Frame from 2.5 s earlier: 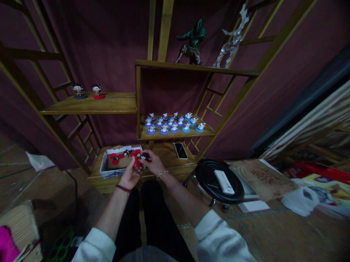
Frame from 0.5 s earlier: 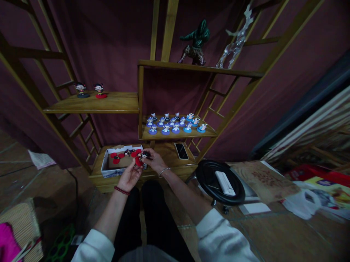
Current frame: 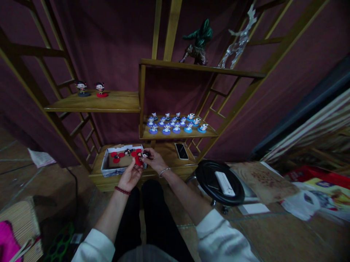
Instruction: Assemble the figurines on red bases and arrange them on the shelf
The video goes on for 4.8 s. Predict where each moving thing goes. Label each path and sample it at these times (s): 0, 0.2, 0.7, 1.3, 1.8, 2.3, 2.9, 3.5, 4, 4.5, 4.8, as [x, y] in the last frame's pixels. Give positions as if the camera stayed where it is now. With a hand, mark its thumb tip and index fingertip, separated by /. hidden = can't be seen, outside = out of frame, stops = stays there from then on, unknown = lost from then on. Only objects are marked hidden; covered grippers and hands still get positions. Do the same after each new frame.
left hand: [135, 159]/[139, 158] [135, 159]/[139, 158] [135, 159]/[140, 158] [135, 160]/[139, 158] [134, 159]/[139, 158] [134, 160]/[139, 159] [132, 160]/[136, 160] [130, 161]/[134, 161] stops
right hand: [142, 159]/[143, 152] [142, 159]/[143, 153] [143, 160]/[143, 154] [142, 161]/[142, 154] [142, 160]/[142, 154] [141, 162]/[139, 156] [139, 161]/[135, 156] [136, 162]/[131, 156] stops

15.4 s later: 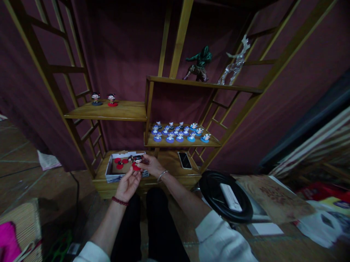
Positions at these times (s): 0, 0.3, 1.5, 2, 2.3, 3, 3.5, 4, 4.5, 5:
black-haired figurine with red base: [137, 162] [137, 163] [136, 164] [134, 161] [132, 158] [130, 155] [128, 151] [125, 144] [123, 135] [121, 123]
left hand: [134, 168]/[136, 164] [133, 168]/[136, 165] [133, 170]/[135, 166] [131, 168]/[133, 165] [129, 166]/[131, 163] [127, 162]/[128, 159] [126, 158]/[125, 154] [124, 150]/[121, 146] [123, 146]/[121, 138] [121, 134]/[119, 128]
right hand: [136, 166]/[138, 162] [136, 166]/[138, 163] [135, 167]/[135, 160] [134, 168]/[135, 162] [132, 168]/[133, 159] [128, 164]/[130, 158] [127, 161]/[128, 153] [122, 155]/[125, 146] [121, 146]/[124, 137] [120, 134]/[122, 125]

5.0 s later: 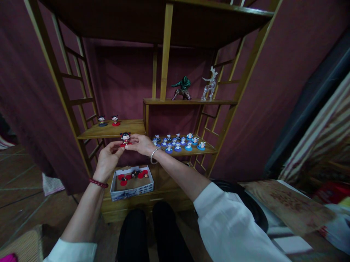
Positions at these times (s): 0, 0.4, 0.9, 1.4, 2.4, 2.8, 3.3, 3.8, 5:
black-haired figurine with red base: [125, 139] [126, 130] [126, 126] [127, 122] [128, 119] stops
left hand: [126, 148]/[123, 143] [126, 139]/[124, 136] [125, 133]/[123, 131] [123, 130]/[124, 126] [130, 128]/[127, 125] stops
right hand: [124, 149]/[126, 141] [125, 139]/[126, 133] [125, 133]/[126, 126] [126, 129]/[128, 123] [128, 125]/[130, 121] stops

